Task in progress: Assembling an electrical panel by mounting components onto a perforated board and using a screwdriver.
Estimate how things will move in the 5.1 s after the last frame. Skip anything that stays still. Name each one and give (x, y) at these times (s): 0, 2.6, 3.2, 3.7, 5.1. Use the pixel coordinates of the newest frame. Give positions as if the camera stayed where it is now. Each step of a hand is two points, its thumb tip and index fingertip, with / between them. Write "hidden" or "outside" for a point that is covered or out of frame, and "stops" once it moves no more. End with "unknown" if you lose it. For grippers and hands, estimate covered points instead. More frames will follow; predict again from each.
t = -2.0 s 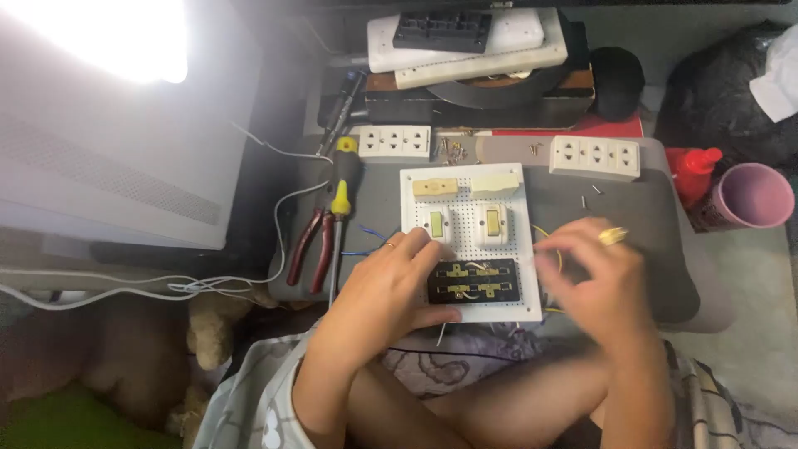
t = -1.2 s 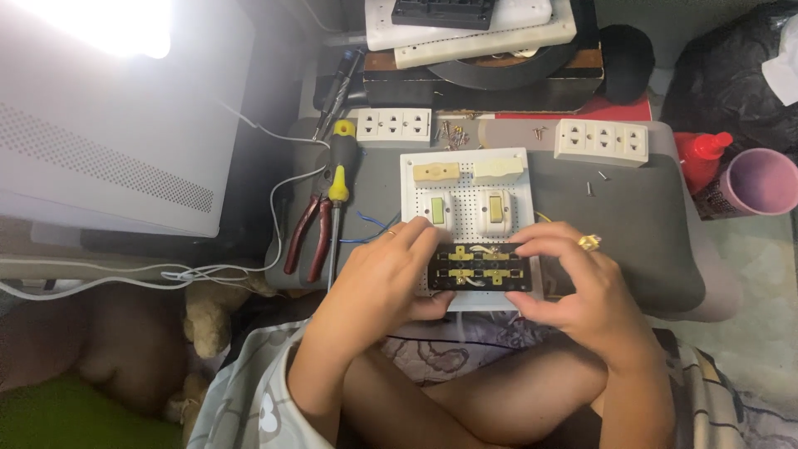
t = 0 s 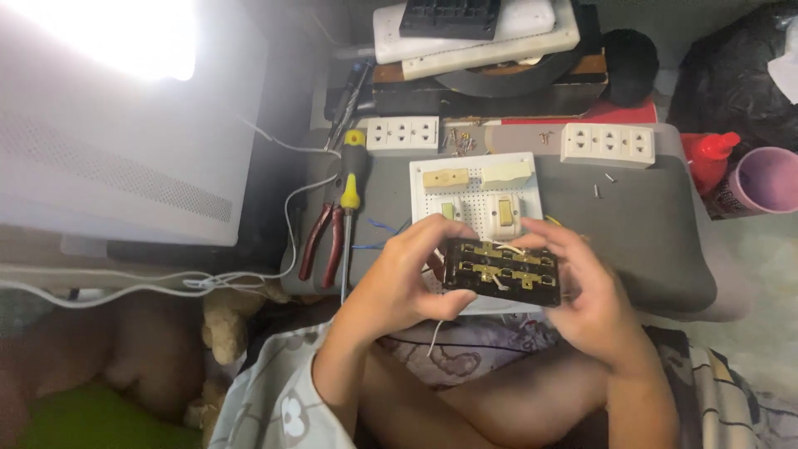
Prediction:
black socket base with brass contacts and white wires: (501, 272) (492, 259) (493, 259) (507, 269) (519, 275)
left hand: (475, 290)/(471, 232) (471, 284)/(471, 237) (474, 281)/(473, 236) (487, 294)/(489, 243) (458, 290)/(465, 218)
right hand: (524, 302)/(523, 223) (638, 401)/(611, 420) (504, 290)/(507, 231) (495, 290)/(512, 238) (504, 302)/(513, 245)

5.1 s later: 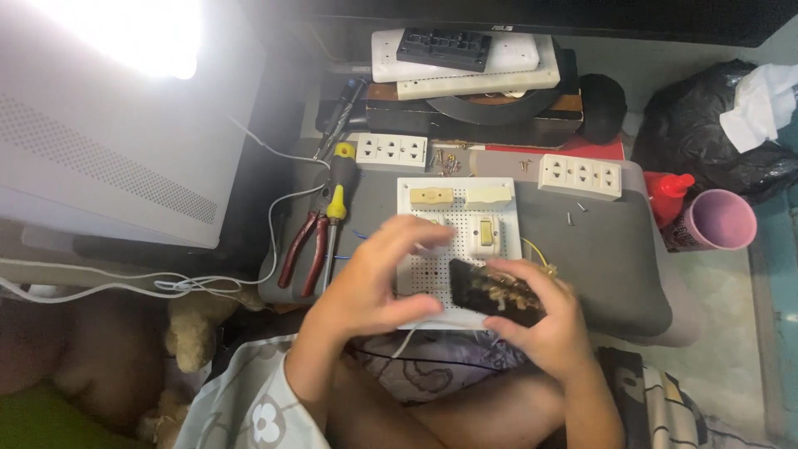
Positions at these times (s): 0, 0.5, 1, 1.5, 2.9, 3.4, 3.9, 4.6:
black socket base with brass contacts and white wires: (497, 294) (489, 292) (335, 188) (475, 246) (618, 247) (610, 249) stops
left hand: (442, 306)/(451, 237) (464, 315)/(471, 250) (280, 203)/(318, 160) (445, 256)/(449, 212) (334, 201)/(351, 195) (310, 202)/(318, 189) (303, 198)/(319, 169) (321, 151)/(326, 133)
right hand: (481, 320)/(492, 266) (481, 332)/(513, 244) (548, 270)/(537, 255) (542, 325)/(506, 243) (620, 241)/(638, 235) (622, 243)/(630, 237) (483, 267)/(493, 218) (477, 269)/(479, 232)

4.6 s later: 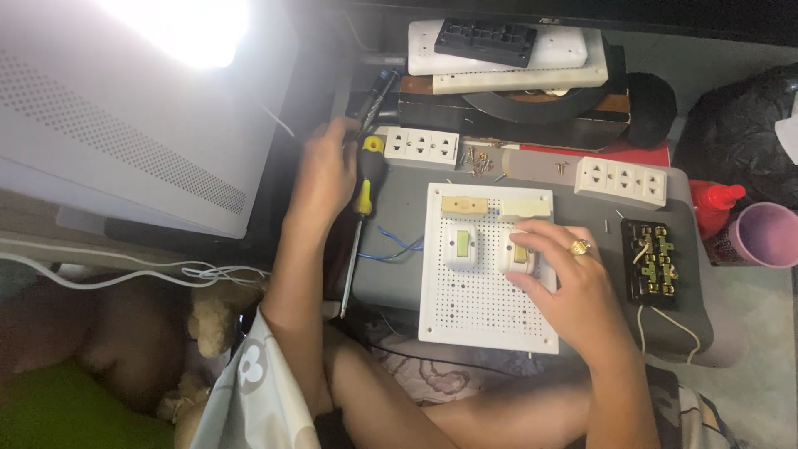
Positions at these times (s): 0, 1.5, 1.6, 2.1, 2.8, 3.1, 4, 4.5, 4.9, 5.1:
white switch with yellow rocker and yellow wires: (520, 252) hidden hidden (526, 261) (526, 269) stops
small black screwdriver with blue cap: (372, 100) (572, 222) (555, 211) (515, 209) hidden hidden hidden hidden hidden hidden
left hand: (348, 146)/(355, 127) (541, 254)/(551, 225) (536, 244)/(544, 224) (521, 239)/(520, 169) (534, 242)/(565, 215) (531, 244)/(563, 222) (534, 247)/(555, 214) (532, 241)/(557, 213) (538, 247)/(562, 210) (535, 246)/(555, 214)
right hand: (506, 276)/(510, 238) (555, 241)/(551, 212) (565, 242)/(558, 214) (510, 286)/(523, 241) (513, 286)/(528, 243) (513, 289)/(530, 248) (512, 289)/(527, 247) (514, 289)/(524, 242) stops

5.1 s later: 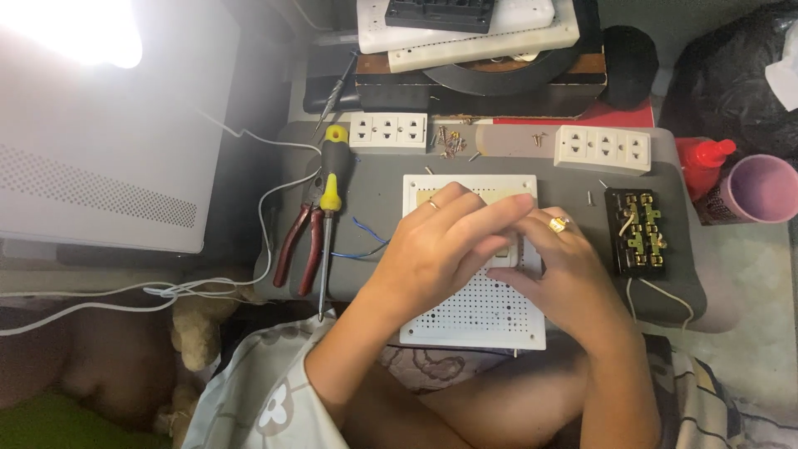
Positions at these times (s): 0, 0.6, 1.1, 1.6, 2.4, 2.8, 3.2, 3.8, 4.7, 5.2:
left hand: (502, 235)/(519, 199) (499, 237)/(520, 197) (501, 235)/(521, 198) (494, 235)/(522, 195) (505, 243)/(533, 202) (509, 231)/(536, 206) (501, 238)/(532, 200) (497, 232)/(545, 211) (495, 234)/(534, 207) (514, 238)/(531, 215)
right hand: (492, 272)/(499, 222) (492, 272)/(498, 224) (493, 274)/(498, 222) (493, 275)/(495, 223) (489, 266)/(494, 218) (488, 270)/(499, 243) (492, 270)/(496, 237) (491, 269)/(496, 240) (499, 269)/(498, 228) (498, 268)/(509, 234)

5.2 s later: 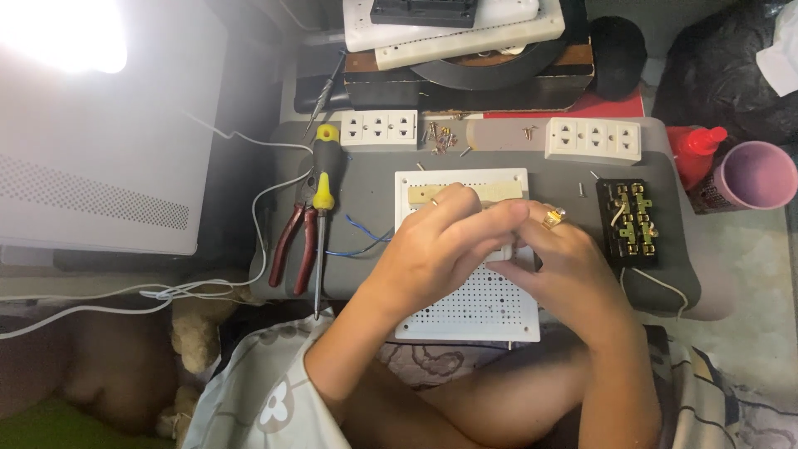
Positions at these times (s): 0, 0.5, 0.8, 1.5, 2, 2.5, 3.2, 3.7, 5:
white switch with yellow rocker and yellow wires: (499, 248) (496, 241) (495, 242) (495, 243) (489, 232) (486, 234) (509, 226) outside (566, 179)
small black screwdriver with blue cap: hidden hidden hidden (441, 209) (445, 211) (429, 210) (426, 189) (424, 188) (377, 165)
white perforated panel board: (470, 273) (470, 273) (470, 273) (470, 273) (470, 273) (470, 273) (459, 257) (460, 255) (427, 271)
left hand: (501, 231)/(516, 207) (479, 229)/(506, 191) (484, 228)/(496, 189) (463, 219)/(417, 172) (469, 223)/(427, 178) (448, 215)/(400, 173) (457, 261)/(443, 211) (454, 259)/(440, 210) (386, 186)/(409, 161)
right hand: (489, 261)/(499, 227) (488, 265)/(493, 216) (489, 266)/(486, 217) (489, 267)/(484, 223) (504, 231)/(508, 230) (559, 203)/(567, 189) (497, 236)/(513, 205) outside (460, 240)/(468, 199)

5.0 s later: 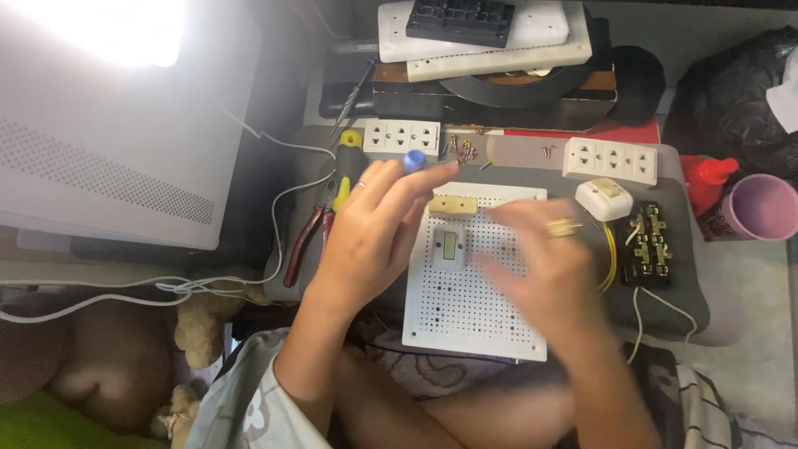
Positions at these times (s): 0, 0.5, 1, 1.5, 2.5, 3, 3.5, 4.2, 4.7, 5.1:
small black screwdriver with blue cap: (415, 172) (432, 207) hidden hidden hidden hidden hidden hidden hidden hidden
left hand: (421, 193)/(447, 171) (446, 220)/(428, 176) (442, 243)/(467, 220) (443, 242)/(461, 213) (440, 238)/(466, 204) (440, 242)/(467, 204) (438, 241)/(468, 205) (435, 240)/(462, 202) (448, 245)/(465, 210) (452, 248)/(465, 214)
right hand: (483, 251)/(495, 212) (442, 276)/(448, 236) (447, 278)/(451, 228) (444, 281)/(451, 236) (445, 280)/(446, 235) (444, 278)/(449, 238) (443, 279)/(449, 235) (445, 279)/(446, 236) (443, 277)/(443, 225) (440, 273)/(443, 239)

